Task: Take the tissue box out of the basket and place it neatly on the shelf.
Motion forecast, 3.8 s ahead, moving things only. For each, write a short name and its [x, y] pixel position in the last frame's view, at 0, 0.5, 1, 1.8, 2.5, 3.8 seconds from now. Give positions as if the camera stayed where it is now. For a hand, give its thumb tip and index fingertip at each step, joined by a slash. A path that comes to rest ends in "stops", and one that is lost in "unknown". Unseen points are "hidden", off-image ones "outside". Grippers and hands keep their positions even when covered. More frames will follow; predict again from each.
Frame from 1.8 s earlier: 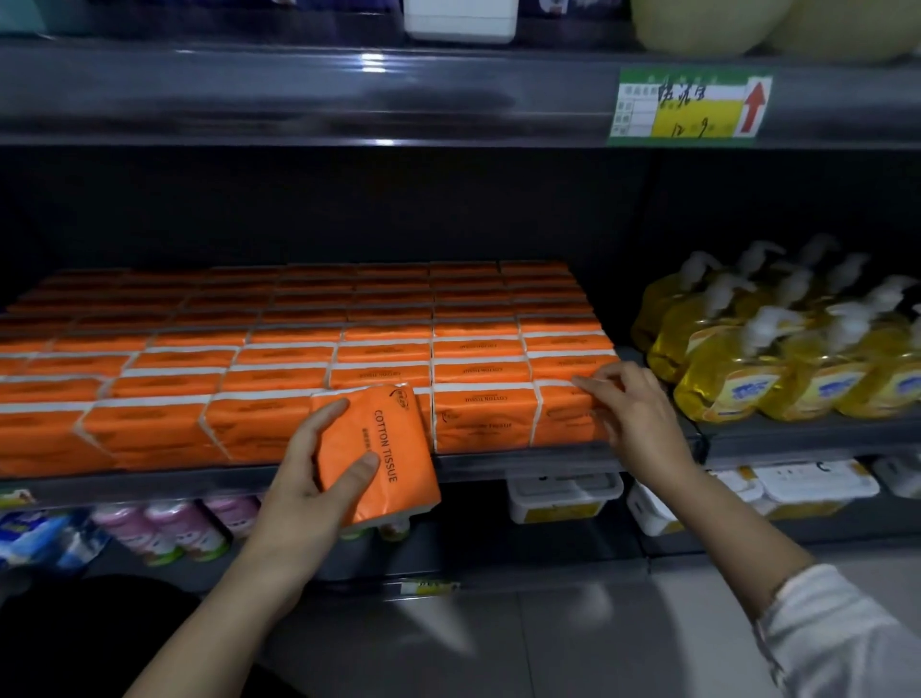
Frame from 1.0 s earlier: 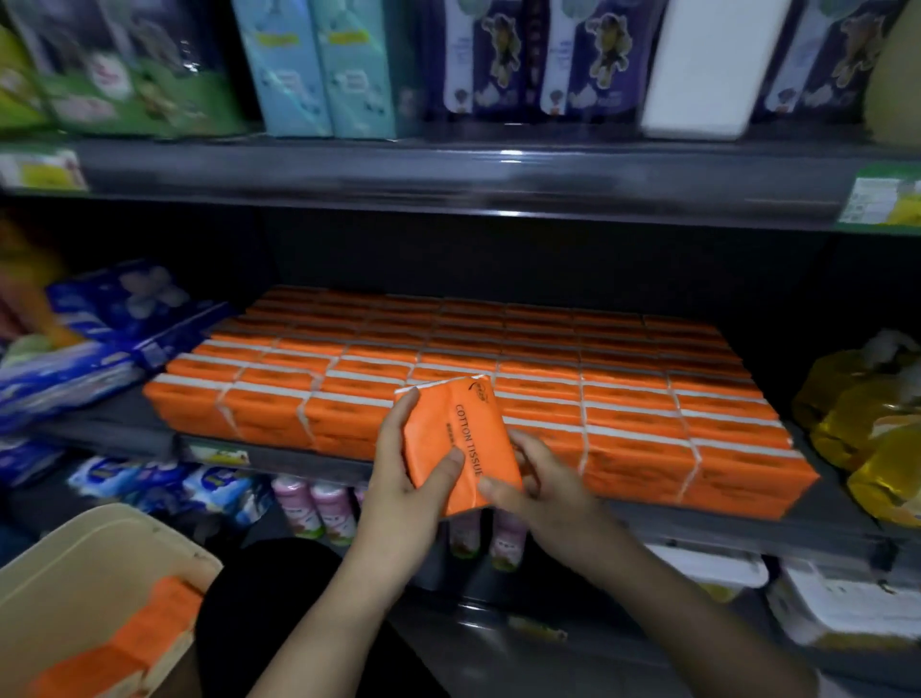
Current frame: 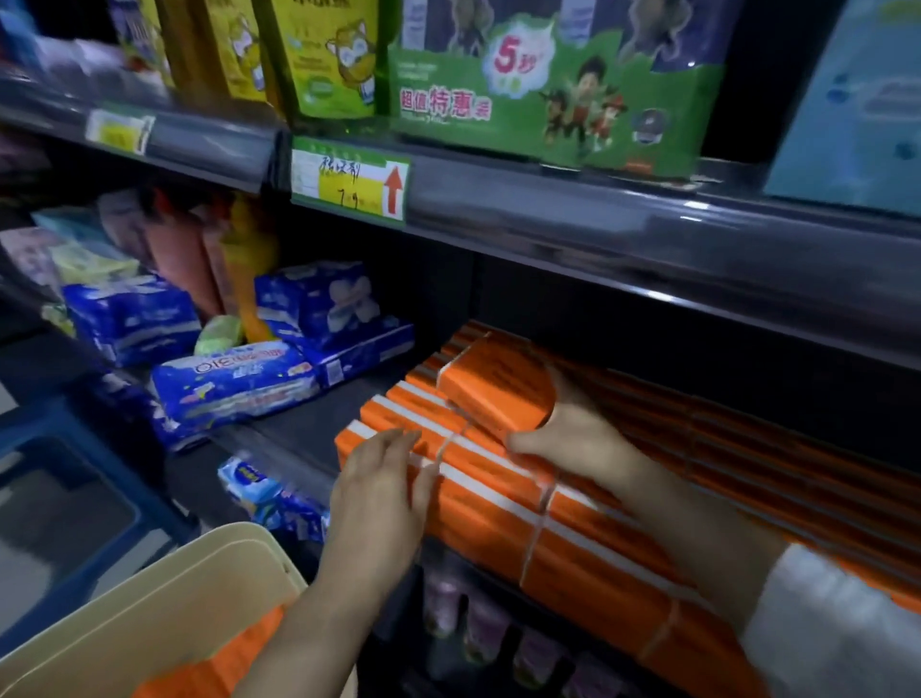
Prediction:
orange tissue pack: [497, 386] [481, 371] stops
left hand: [439, 462]/[420, 445] [437, 476]/[416, 463] [177, 654]/[150, 625] outside outside outside
right hand: [501, 443]/[524, 369] [491, 412]/[513, 351] [403, 533]/[421, 438] outside/[195, 632] outside outside

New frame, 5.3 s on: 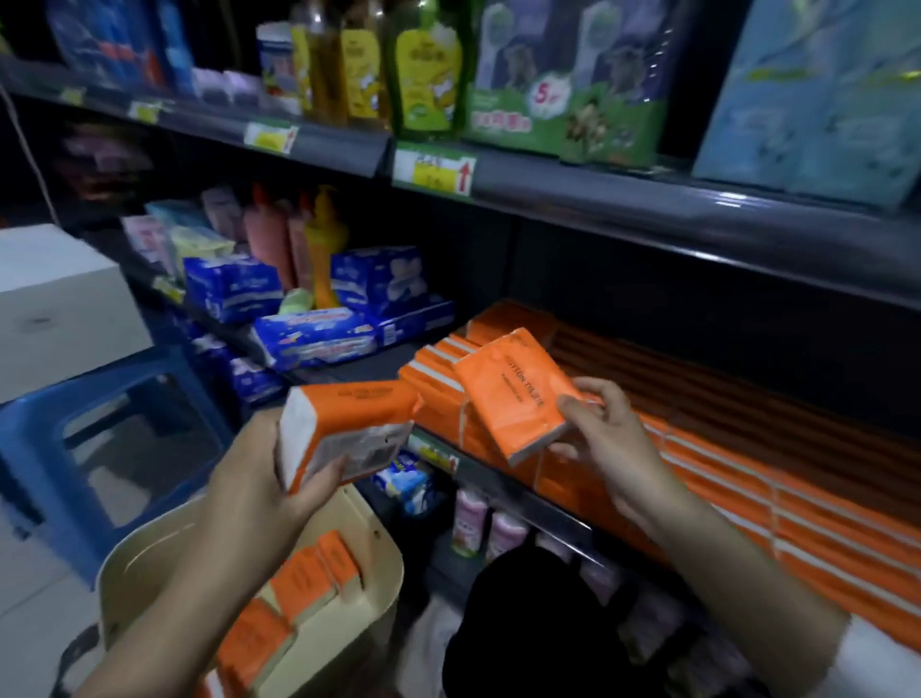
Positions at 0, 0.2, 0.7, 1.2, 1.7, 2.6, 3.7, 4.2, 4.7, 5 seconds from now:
orange tissue pack: [350, 430] [428, 419] [500, 387] [518, 400] [561, 405] [711, 418] [662, 392] [666, 387] [595, 374] [595, 374]
orange tissue pack: [520, 391] [592, 390] [597, 377] [577, 366] [576, 361] [565, 358] stops
left hand: [338, 464]/[313, 430] [411, 457]/[396, 419] [465, 416]/[483, 385] [478, 409]/[496, 376] [515, 428]/[544, 386] [616, 467]/[600, 425] [591, 474]/[587, 449] [552, 498]/[553, 471] [204, 555]/[195, 527] [120, 588]/[114, 561]
right hand: [558, 397]/[562, 380] [633, 375]/[625, 376] [598, 419]/[600, 411] [591, 391]/[609, 342] [599, 356]/[632, 321] [733, 428]/[738, 426] [692, 398]/[691, 408] [704, 405]/[712, 415] [401, 492]/[405, 474] [294, 517]/[305, 492]

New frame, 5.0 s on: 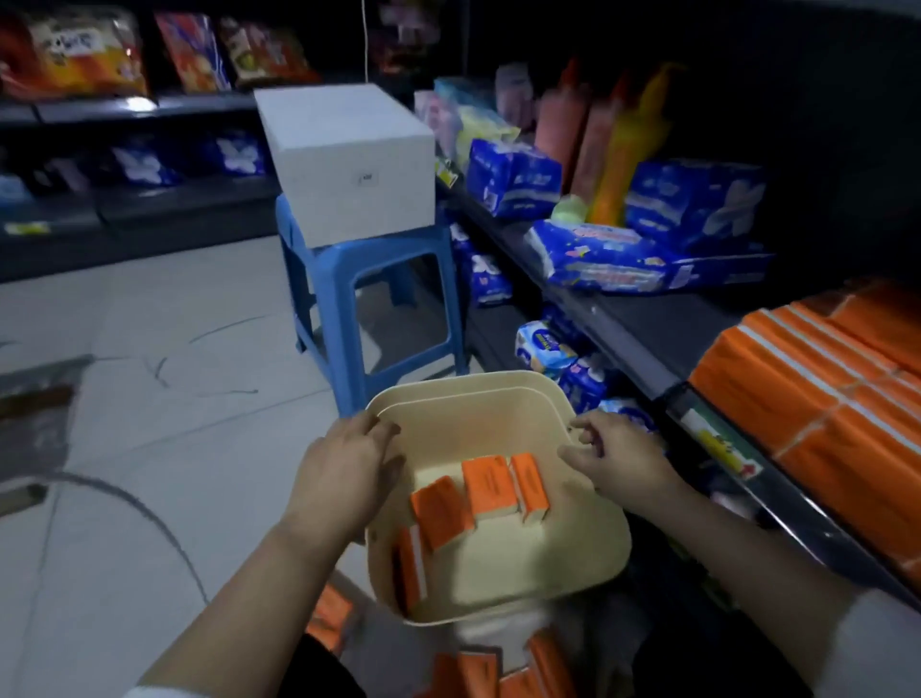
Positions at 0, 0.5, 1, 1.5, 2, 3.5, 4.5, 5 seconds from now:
orange tissue pack: [530, 485] [519, 471] [521, 477] [452, 395] [407, 372] [521, 393] outside outside
orange tissue pack: [489, 485] [489, 485] [489, 485] [489, 485] [482, 479] [612, 446] outside outside
left hand: [406, 449]/[401, 420] [419, 407]/[410, 383] [439, 415]/[428, 399] [450, 381]/[417, 367] [404, 369]/[393, 372] [510, 384]/[457, 375] outside outside
right hand: [556, 450]/[566, 426] [501, 450]/[515, 443] [525, 485]/[537, 469] [467, 413]/[463, 397] [478, 450]/[486, 457] [616, 481]/[645, 474] outside outside

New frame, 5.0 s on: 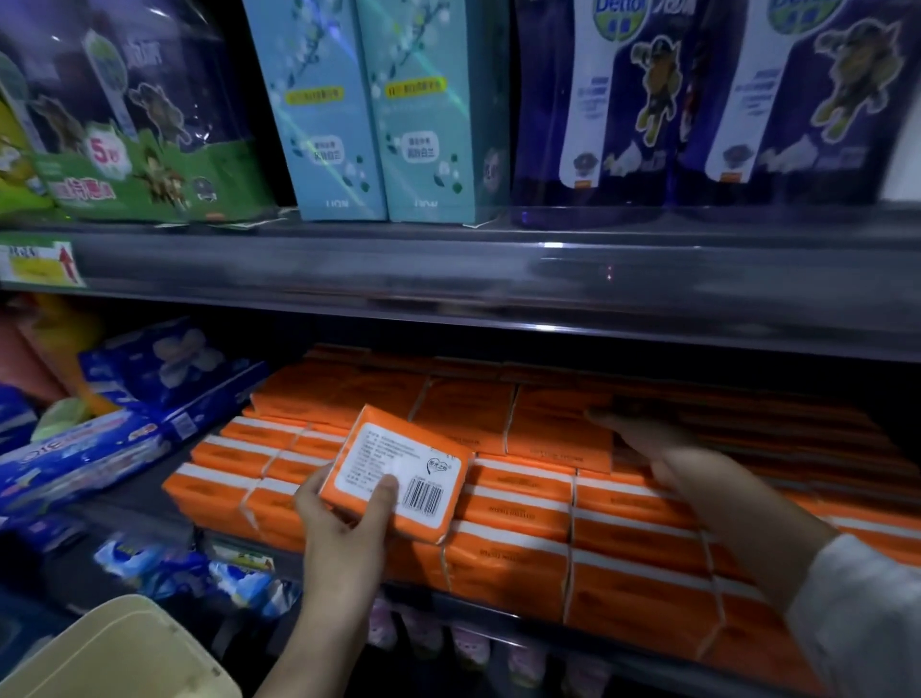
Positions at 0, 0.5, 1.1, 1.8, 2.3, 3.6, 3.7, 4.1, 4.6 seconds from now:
orange tissue pack: [397, 474] [427, 460] [507, 509] [733, 479] [705, 475] [668, 456] hidden hidden hidden
left hand: [394, 473]/[341, 458] [427, 479]/[373, 443] [445, 580]/[440, 498] [531, 606]/[530, 561] [535, 603]/[531, 564] [360, 607]/[358, 571] [246, 653]/[247, 610] outside outside
right hand: [581, 414]/[591, 421] [581, 407]/[581, 409] [543, 493]/[531, 479] [702, 490]/[699, 507] [708, 524]/[732, 422] [524, 556]/[519, 470] [440, 590]/[428, 508] outside/[78, 646] outside

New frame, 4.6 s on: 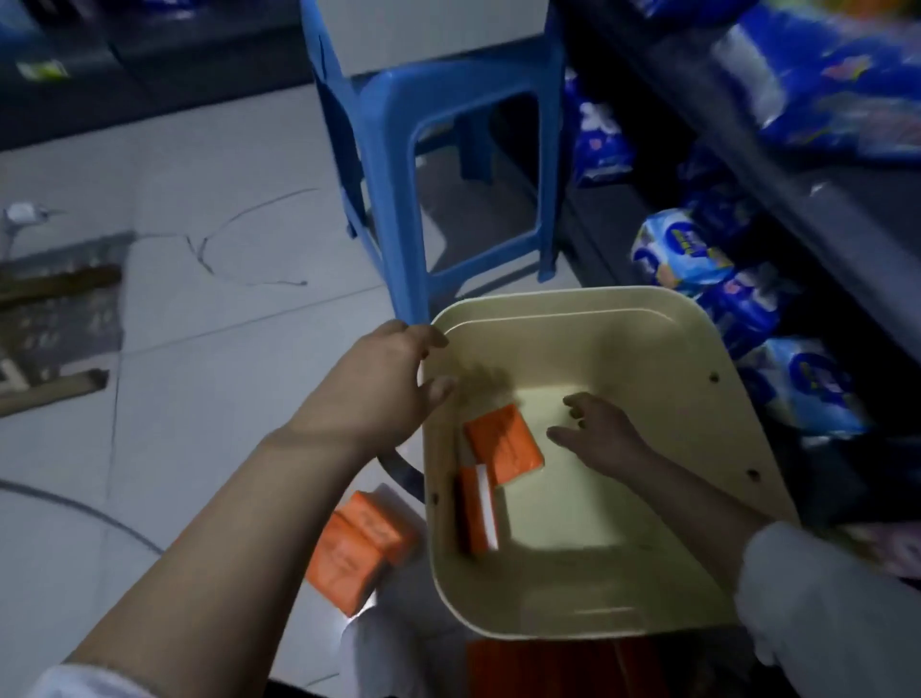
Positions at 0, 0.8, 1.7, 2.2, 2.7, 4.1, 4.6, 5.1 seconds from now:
orange tissue pack: [504, 443] [501, 412] [455, 307] [469, 266] outside hidden hidden hidden
orange tissue pack: [478, 508] [478, 508] [477, 510] [549, 419] outside hidden hidden hidden
left hand: [455, 369]/[446, 328] [469, 354]/[455, 298] [463, 294]/[421, 278] [471, 256]/[429, 246] outside unknown
right hand: [547, 434]/[564, 403] [512, 429]/[517, 420] [467, 499]/[481, 488] [567, 421]/[562, 403] outside unknown

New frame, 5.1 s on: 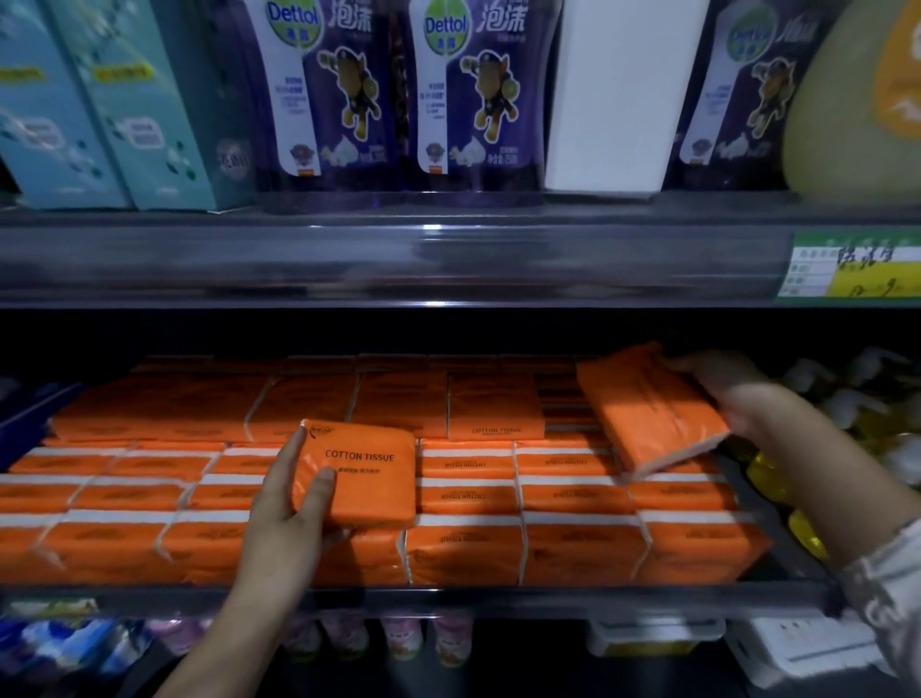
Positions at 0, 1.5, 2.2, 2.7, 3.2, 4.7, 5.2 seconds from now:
orange tissue pack: [355, 474] [385, 483] [378, 489] [341, 478] [179, 520] [52, 496] hidden
orange tissue pack: [651, 409] [593, 409] [589, 407] [570, 402] [570, 402] hidden hidden
left hand: [329, 463]/[306, 415] [359, 471]/[335, 424] [352, 477]/[329, 429] [305, 474]/[256, 424] [143, 519]/[108, 510] outside outside
right hand: [651, 362]/[644, 348] [605, 430]/[634, 396] [596, 421]/[624, 398] [520, 408]/[535, 366] [254, 497]/[281, 460] [10, 628]/[25, 559] outside

